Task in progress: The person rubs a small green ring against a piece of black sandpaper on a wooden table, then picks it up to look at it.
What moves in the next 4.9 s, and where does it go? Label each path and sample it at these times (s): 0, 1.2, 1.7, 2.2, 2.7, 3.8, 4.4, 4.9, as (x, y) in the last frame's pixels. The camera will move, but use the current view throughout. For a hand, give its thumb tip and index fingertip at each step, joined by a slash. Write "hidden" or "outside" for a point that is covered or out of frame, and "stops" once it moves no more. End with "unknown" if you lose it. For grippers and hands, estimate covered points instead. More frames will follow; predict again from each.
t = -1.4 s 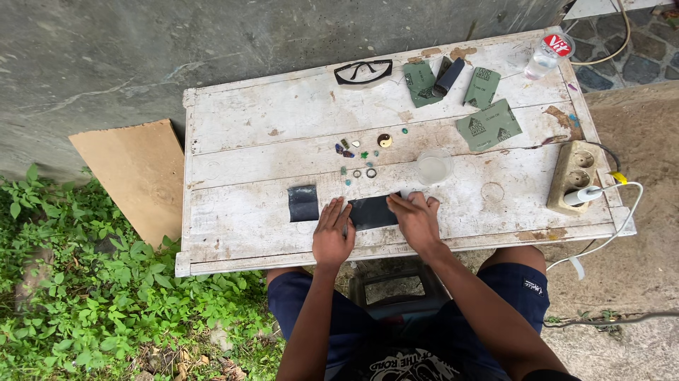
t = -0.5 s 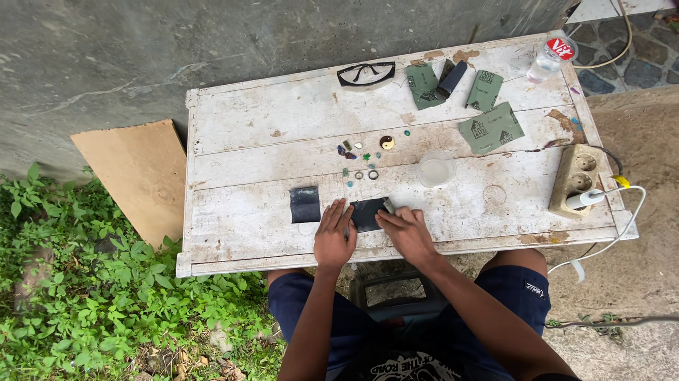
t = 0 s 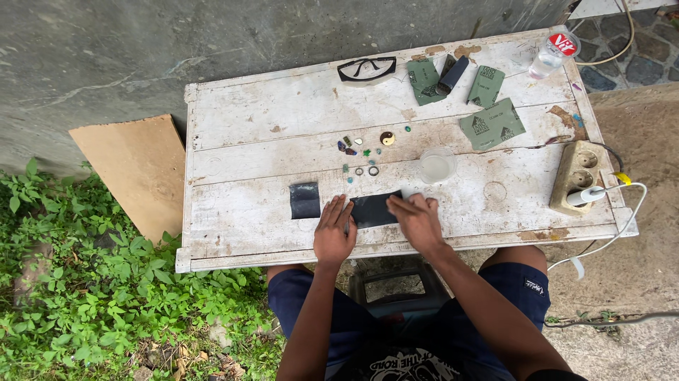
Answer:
right hand: (392, 208)/(389, 205) (395, 203)/(393, 200) (389, 214)/(382, 210) (387, 217)/(381, 216) (393, 204)/(390, 202) (394, 210)/(389, 207) (385, 222)/(380, 219) (390, 210)/(387, 208)

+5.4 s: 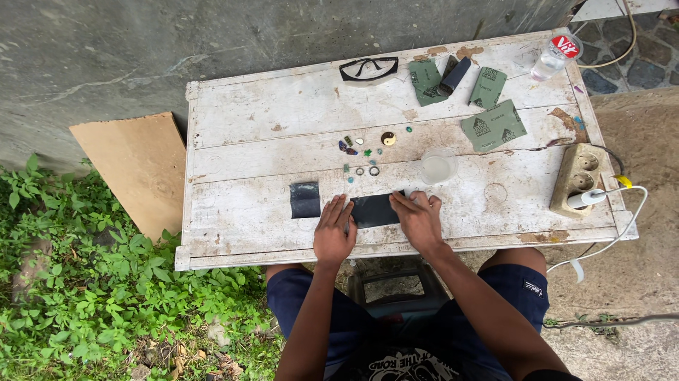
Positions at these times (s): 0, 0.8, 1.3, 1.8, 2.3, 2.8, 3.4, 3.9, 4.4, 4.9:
right hand: (396, 206)/(391, 201) (392, 213)/(387, 210) (388, 218)/(384, 216) (398, 206)/(394, 202) (397, 210)/(390, 206) (390, 218)/(385, 216) (392, 215)/(387, 213) (392, 216)/(384, 212) (399, 202)/(396, 198) (391, 213)/(386, 208)

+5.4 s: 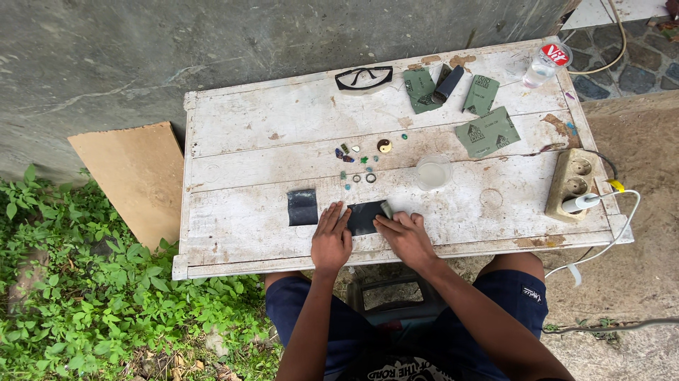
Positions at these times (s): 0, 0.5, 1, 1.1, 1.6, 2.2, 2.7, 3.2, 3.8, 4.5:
right hand: (383, 228)/(378, 226) (398, 213)/(394, 210) (385, 221)/(380, 218) (381, 227)/(376, 225) (390, 215)/(387, 213) (384, 226)/(377, 227) (392, 214)/(389, 211) (385, 222)/(381, 219) (389, 215)/(385, 212) (381, 223)/(379, 222)

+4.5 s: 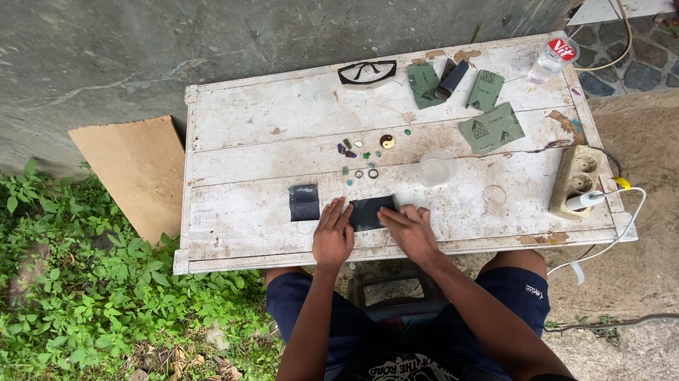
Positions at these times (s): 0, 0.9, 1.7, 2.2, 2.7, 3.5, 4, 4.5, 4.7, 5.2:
right hand: (383, 219)/(381, 218) (393, 206)/(389, 203) (392, 210)/(388, 207) (382, 224)/(379, 223) (394, 209)/(391, 209) (388, 217)/(381, 216) (384, 222)/(377, 220) (392, 208)/(389, 207) (381, 223)/(377, 221) (388, 216)/(385, 214)

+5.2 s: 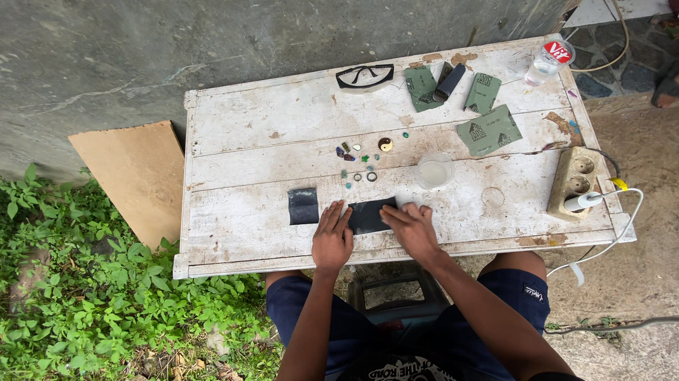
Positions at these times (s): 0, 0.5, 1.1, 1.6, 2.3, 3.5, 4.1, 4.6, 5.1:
small glossy red-green ring: hidden hidden hidden hidden (384, 218) (434, 167) (439, 159) (392, 195) (389, 198)
right hand: (386, 219)/(383, 217) (388, 217)/(382, 214) (385, 216)/(382, 213) (392, 213)/(389, 210) (385, 222)/(381, 208) (436, 172)/(428, 169) (433, 169)/(435, 146) (396, 201)/(384, 186) (397, 197)/(380, 185)

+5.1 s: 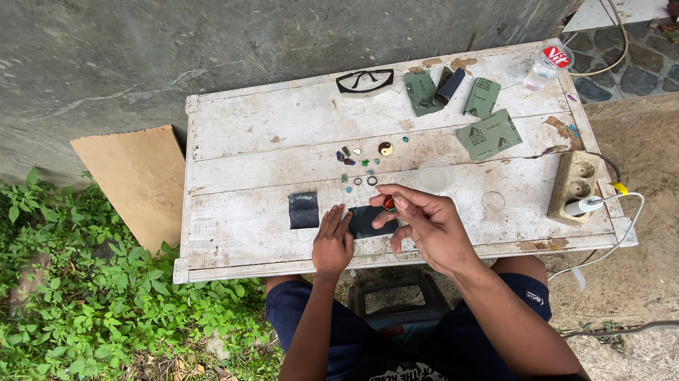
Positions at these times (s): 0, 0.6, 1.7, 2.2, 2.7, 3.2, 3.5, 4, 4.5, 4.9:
small glossy red-green ring: (389, 204) (394, 206) (397, 203) (402, 203) (442, 163) (436, 170) (433, 173) (429, 178) (432, 172) (406, 184)
right hand: (397, 203)/(380, 191) (384, 217)/(380, 198) (391, 216)/(386, 196) (410, 193)/(386, 192) (431, 167)/(438, 157) (434, 187)/(436, 186) (431, 185)/(435, 187) (434, 184)/(435, 182) (430, 176)/(427, 171) (405, 189)/(404, 177)

